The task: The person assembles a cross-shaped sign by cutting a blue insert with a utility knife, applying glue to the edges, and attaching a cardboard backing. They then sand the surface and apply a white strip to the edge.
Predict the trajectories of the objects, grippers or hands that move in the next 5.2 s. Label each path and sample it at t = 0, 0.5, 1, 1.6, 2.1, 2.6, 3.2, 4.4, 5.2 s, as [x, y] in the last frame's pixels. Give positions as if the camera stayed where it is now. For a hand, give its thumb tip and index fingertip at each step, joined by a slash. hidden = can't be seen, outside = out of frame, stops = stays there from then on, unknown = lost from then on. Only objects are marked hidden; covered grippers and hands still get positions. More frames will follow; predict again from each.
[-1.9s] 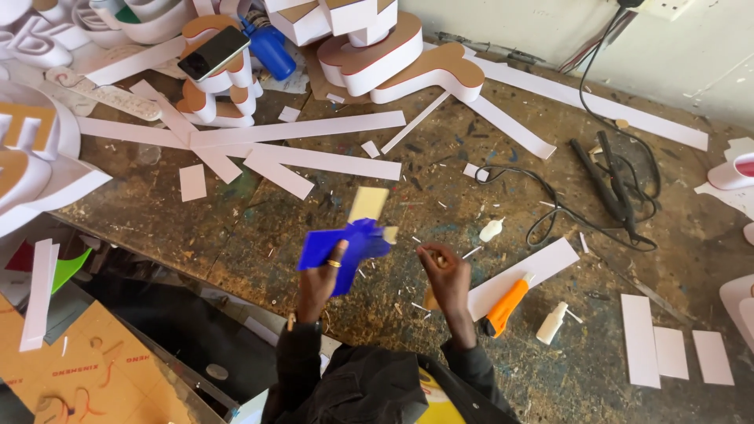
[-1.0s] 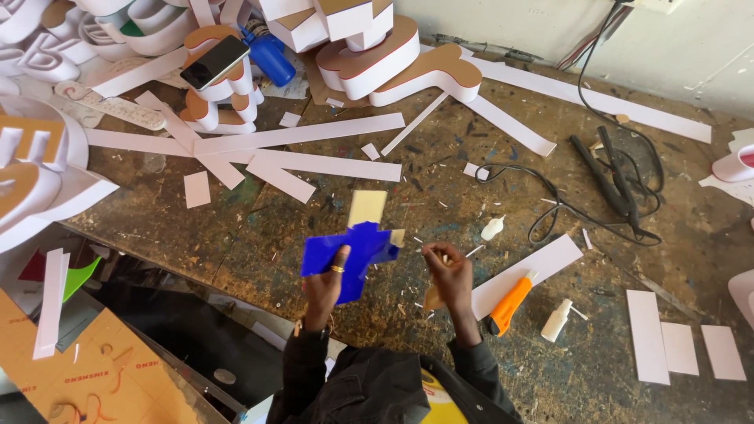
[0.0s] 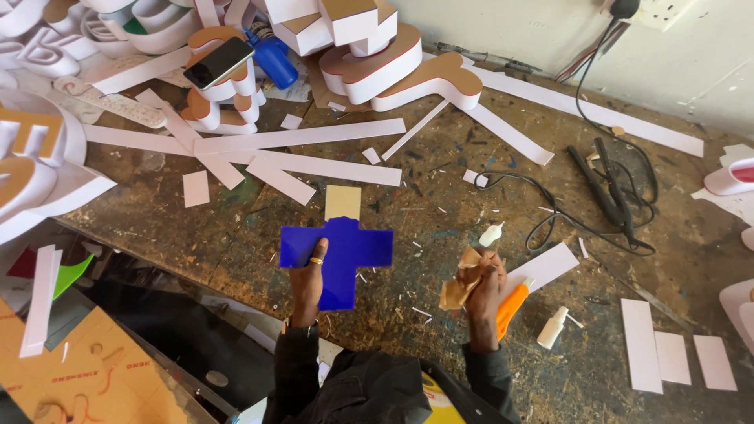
blue acrylic cross: [339, 247] [380, 277] [391, 282] [394, 284] [289, 243] [340, 255] [294, 294] [382, 270] [324, 317]
brown backing paper: [462, 280] [418, 286] [420, 292] [435, 256] [474, 282] [458, 369] [476, 356] [461, 344] hidden
left hand: [335, 241]/[319, 238] [379, 272]/[376, 260] [394, 270]/[382, 288] [395, 279]/[386, 294] [289, 237]/[280, 243] [309, 254]/[310, 272] [270, 299]/[290, 297] [366, 280]/[361, 298] [237, 321]/[222, 306]
right hand: [477, 260]/[477, 261] [400, 260]/[408, 252] [415, 257]/[416, 260] [424, 252]/[427, 262] [489, 259]/[482, 268] [490, 313]/[476, 329] [509, 324]/[505, 336] [484, 307]/[483, 305] [260, 312]/[245, 318]

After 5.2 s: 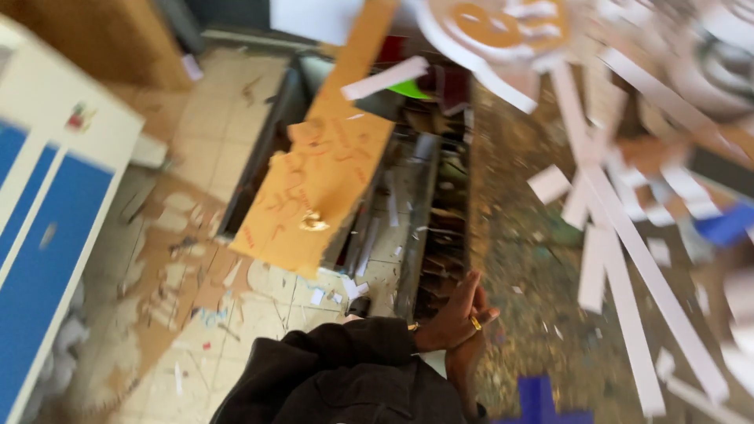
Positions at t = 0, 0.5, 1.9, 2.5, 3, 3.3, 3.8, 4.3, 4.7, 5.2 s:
left hand: [495, 314]/[482, 275] [375, 268]/[359, 238] [255, 294]/[222, 276] [39, 393]/[28, 396] outside outside outside outside outside outside
right hand: [468, 295]/[457, 282] [363, 230]/[354, 239] [183, 302]/[189, 304] outside outside outside outside outside outside outside

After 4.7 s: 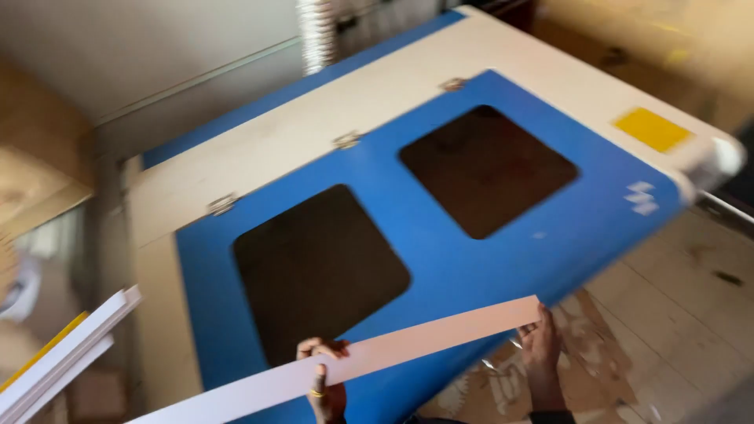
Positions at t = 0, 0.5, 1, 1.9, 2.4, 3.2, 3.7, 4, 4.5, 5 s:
long white strip: [283, 383] outside outside hidden hidden hidden hidden hidden hidden hidden
left hand: [321, 370]/[320, 345] outside outside unknown
right hand: [540, 304]/[537, 303] outside outside unknown

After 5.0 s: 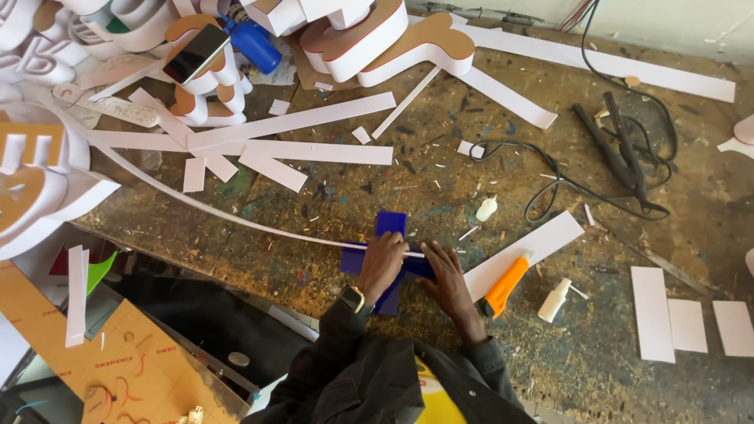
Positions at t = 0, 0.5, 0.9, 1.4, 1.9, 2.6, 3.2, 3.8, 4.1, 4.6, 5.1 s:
long white strip: [212, 210] [229, 209] [235, 184] [205, 214] [208, 218] [207, 207] [207, 214] [212, 221] [212, 223] [205, 222] [206, 221]
short white strip: [273, 170] [273, 170] [273, 170] [273, 170] [273, 170] [277, 163] [428, 226] [445, 263] [444, 264] [463, 261] [444, 262]
left hand: [403, 253]/[405, 254] [411, 251]/[408, 245] [417, 271]/[423, 245] [410, 237]/[408, 234] [405, 240]/[404, 233] [372, 220]/[388, 202] [404, 239]/[408, 231] [404, 237]/[406, 238] [405, 238]/[407, 239] stops
right hand: [415, 280]/[423, 242] [423, 269]/[427, 237] [440, 241]/[439, 247] [417, 273]/[433, 249] [412, 198]/[419, 205] [286, 178]/[298, 160] [439, 253]/[443, 257] [453, 293]/[453, 276] [454, 296]/[451, 281] [467, 293]/[468, 294] [443, 267]/[446, 254]

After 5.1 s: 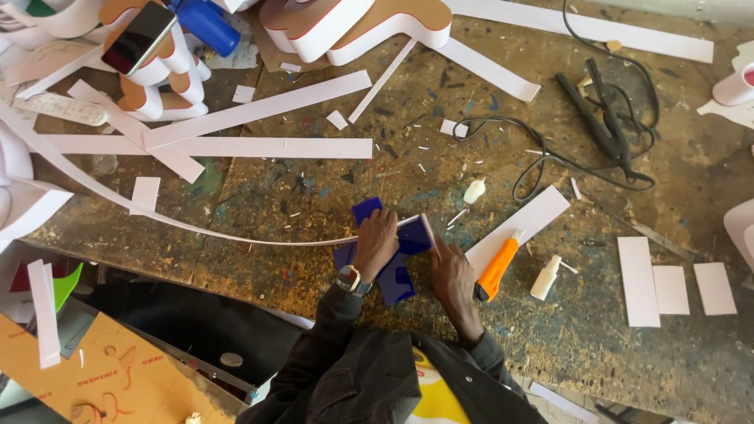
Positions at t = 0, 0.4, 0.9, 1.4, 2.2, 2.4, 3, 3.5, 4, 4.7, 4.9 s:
long white strip: [177, 224] [182, 221] [198, 208] [224, 193] [242, 185] [246, 187] [249, 188] [261, 180] stops
short white strip: [434, 244] [430, 241] [432, 235] [428, 228] [427, 231] [426, 232] [428, 235] [427, 239] stops
left hand: [395, 227]/[391, 226] [388, 232]/[391, 225] [390, 230]/[396, 220] [392, 229]/[398, 222] [403, 226]/[408, 219] [402, 225]/[407, 220] [408, 217]/[406, 220] stops

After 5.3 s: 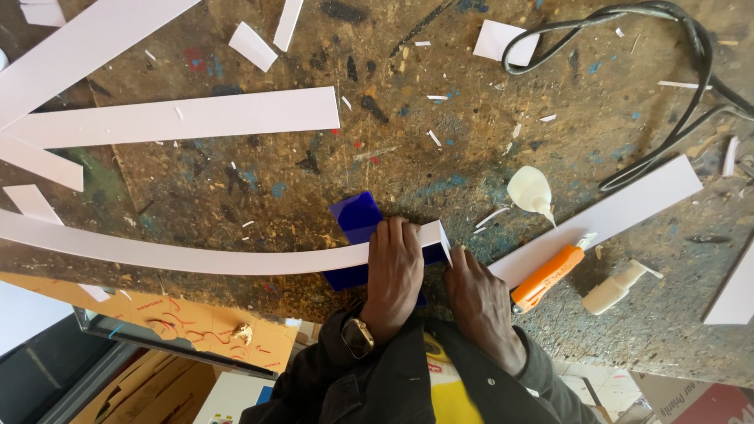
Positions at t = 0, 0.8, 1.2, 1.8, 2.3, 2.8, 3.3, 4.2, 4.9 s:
long white strip: [171, 259] [173, 259] [169, 262] [130, 289] [125, 289] [124, 284] [128, 294] [112, 300] [111, 296]
short white strip: [447, 246] [448, 246] [447, 243] [522, 252] [639, 176] stops
small white glue bottle: [530, 191] [530, 191] [530, 191] [530, 191] [530, 191] [495, 272] [449, 283] [450, 283] [447, 265]
left hand: [415, 234]/[414, 237] [418, 231]/[414, 240] [415, 233]/[411, 239] [414, 233]/[405, 235] [412, 227]/[401, 223] [411, 222]/[402, 215] [406, 222]/[404, 218] [405, 225]/[404, 212] [406, 224]/[405, 208]
right hand: [450, 271]/[453, 264] [452, 272]/[455, 263] [453, 269]/[453, 262] [518, 288]/[522, 282] [503, 227]/[569, 196] [468, 285]/[488, 286] [438, 294]/[448, 297] [436, 291]/[445, 294] [434, 275]/[437, 271]

